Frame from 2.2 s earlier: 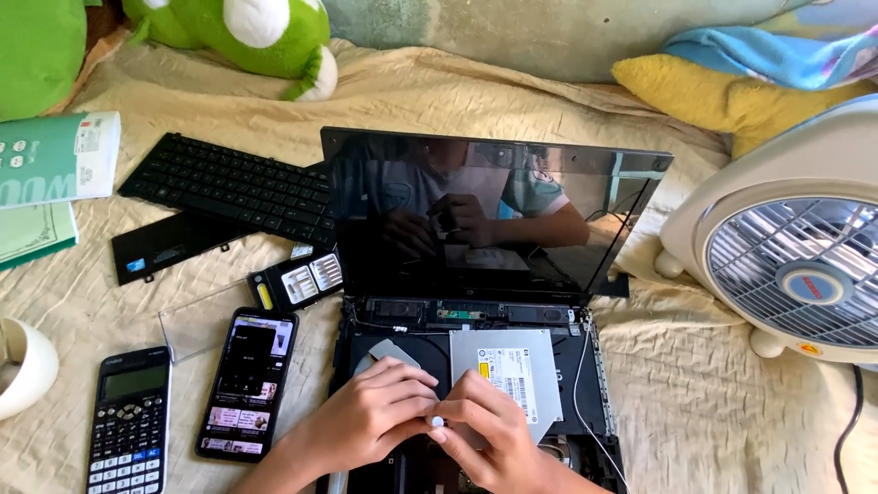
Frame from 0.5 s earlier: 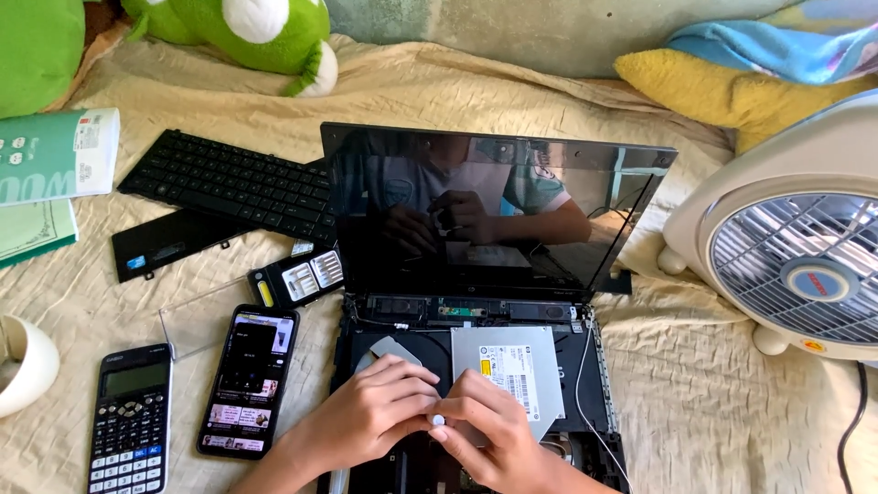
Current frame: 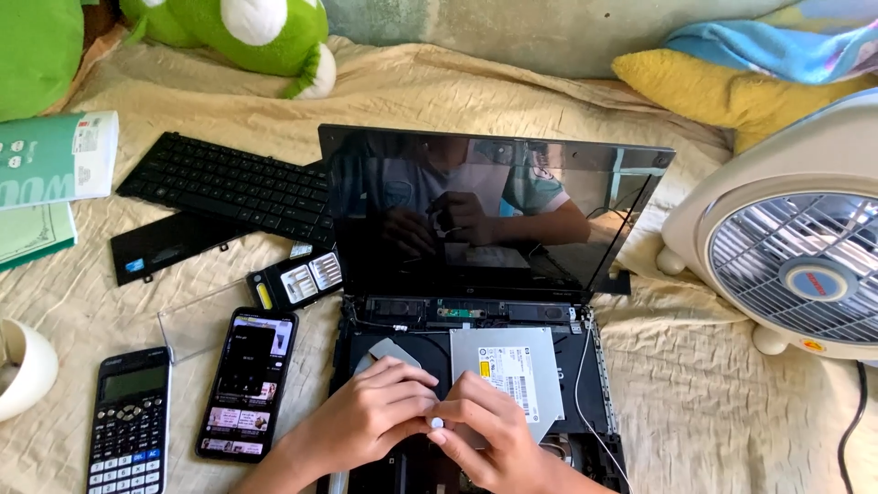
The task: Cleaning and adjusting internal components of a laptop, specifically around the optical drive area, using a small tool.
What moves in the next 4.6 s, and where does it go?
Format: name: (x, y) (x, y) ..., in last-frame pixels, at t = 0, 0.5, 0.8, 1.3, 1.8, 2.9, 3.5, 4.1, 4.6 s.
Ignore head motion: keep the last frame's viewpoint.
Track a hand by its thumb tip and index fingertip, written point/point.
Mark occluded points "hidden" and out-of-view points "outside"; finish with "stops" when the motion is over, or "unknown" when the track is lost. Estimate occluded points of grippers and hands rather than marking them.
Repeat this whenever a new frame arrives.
silver optical drive with extended tray: (464, 364) (464, 364) (464, 364) (464, 364) (464, 364) (464, 364) (464, 364) (464, 364) (464, 389)
small white screwdriver: (436, 423) (438, 419) (441, 421) (444, 416) (443, 423) (443, 428) (437, 425) (590, 316) hidden
left hand: (438, 423)/(436, 412) (437, 422)/(435, 412) (438, 419)/(435, 413) (425, 413)/(433, 406) (433, 426)/(432, 404) (437, 431)/(436, 415) (436, 427)/(432, 413) (411, 394)/(395, 322) (401, 440)/(378, 334)
right hand: (434, 430)/(429, 416) (439, 428)/(431, 413) (435, 431)/(433, 410) (446, 423)/(433, 402) (440, 429)/(433, 414) (425, 432)/(426, 418) (426, 433)/(427, 419) (593, 296)/(590, 318) (521, 383)/(541, 336)

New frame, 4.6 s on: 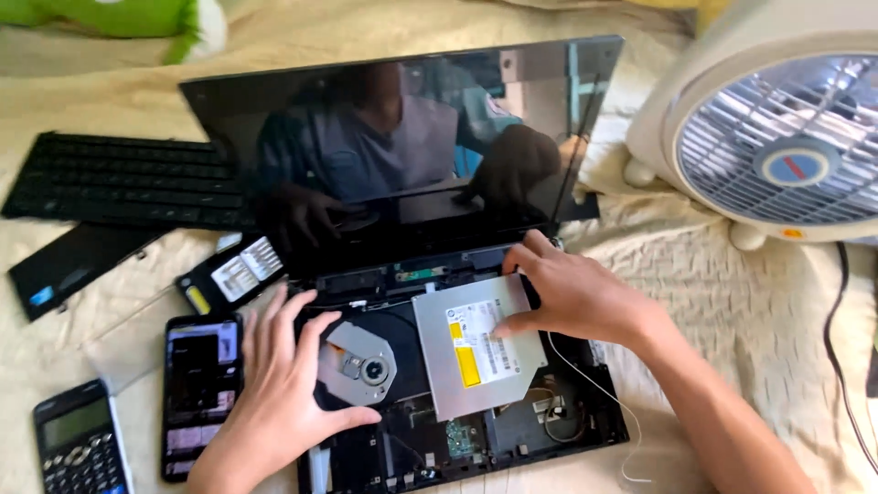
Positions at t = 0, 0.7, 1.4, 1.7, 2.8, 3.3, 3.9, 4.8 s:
silver optical drive with extended tray: (436, 354) (454, 345) (447, 339) stops
small white screwdriver: hidden hidden hidden (546, 335) (507, 291) (477, 280) (504, 260) (489, 280)
left hand: (382, 417)/(335, 316) (315, 367)/(299, 326) (330, 386)/(355, 379) (359, 371)/(386, 364) (403, 426)/(405, 363) (398, 403)/(407, 360) stops
right hand: (493, 337)/(508, 283) (550, 262)/(540, 255) (576, 372)/(568, 340) (556, 404)/(530, 347) (495, 308)/(498, 299) (469, 291)/(475, 282) (502, 252)/(508, 252) (475, 270)/(482, 258)

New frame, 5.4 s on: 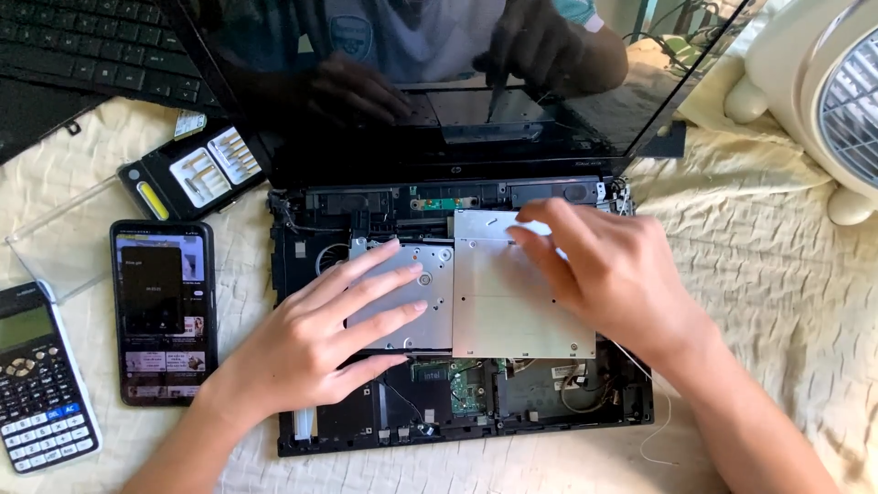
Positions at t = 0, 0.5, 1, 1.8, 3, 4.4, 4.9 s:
small white screwdriver: (532, 231) (543, 232) (574, 222) (576, 241) (570, 247) hidden hidden
left hand: (407, 356)/(423, 310) (407, 356)/(423, 309) (412, 361)/(427, 309) (407, 361)/(421, 311) (404, 360)/(415, 313) (408, 363)/(411, 277) (408, 363)/(408, 277)
right hand: (519, 229)/(533, 230) (527, 227)/(521, 169) (598, 209)/(578, 224) (587, 235)/(576, 223) (585, 250)/(575, 233) (481, 349)/(466, 333) (461, 314)/(464, 297)

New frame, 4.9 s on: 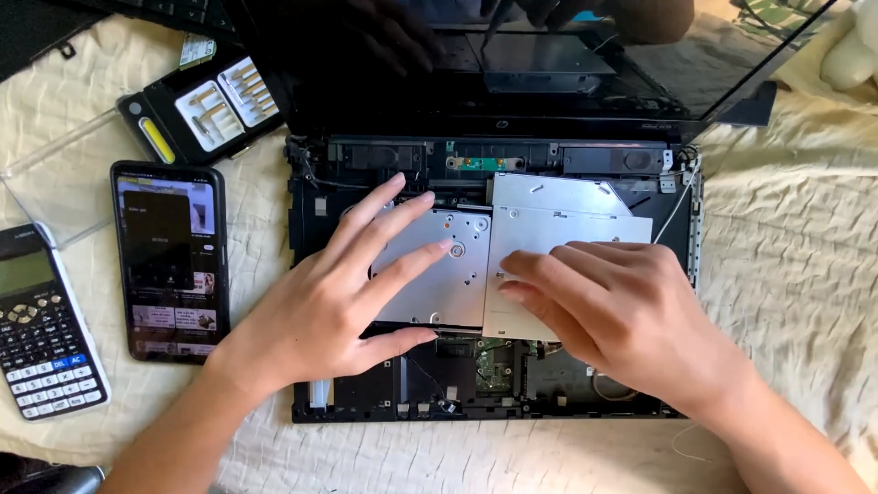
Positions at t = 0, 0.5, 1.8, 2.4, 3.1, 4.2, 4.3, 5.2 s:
right hand: (507, 289)/(513, 271) (519, 286)/(490, 265) (516, 285)/(505, 262) (531, 276)/(549, 223) (530, 278)/(555, 209) (523, 286)/(535, 238) (516, 293)/(552, 233) (501, 285)/(526, 243)

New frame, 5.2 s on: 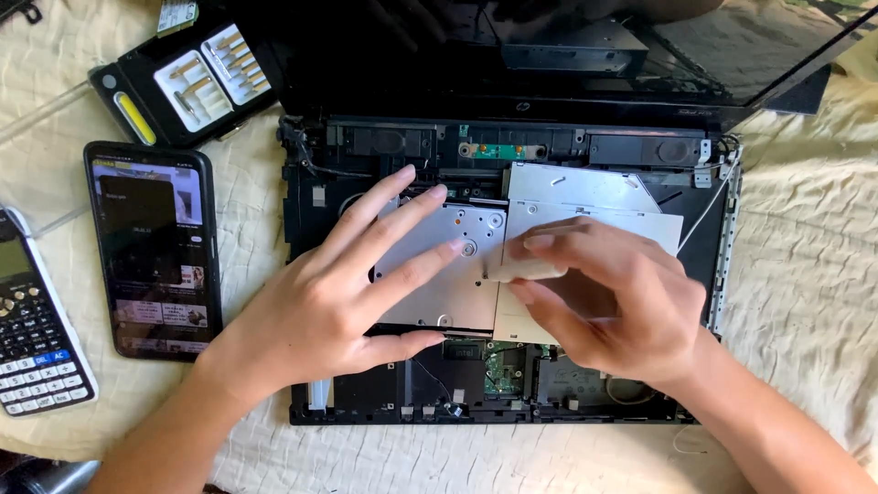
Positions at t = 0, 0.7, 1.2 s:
small white screwdriver: (527, 270) (522, 280) (546, 269)
right hand: (513, 286)/(543, 243) (535, 296)/(541, 269) (535, 270)/(570, 265)

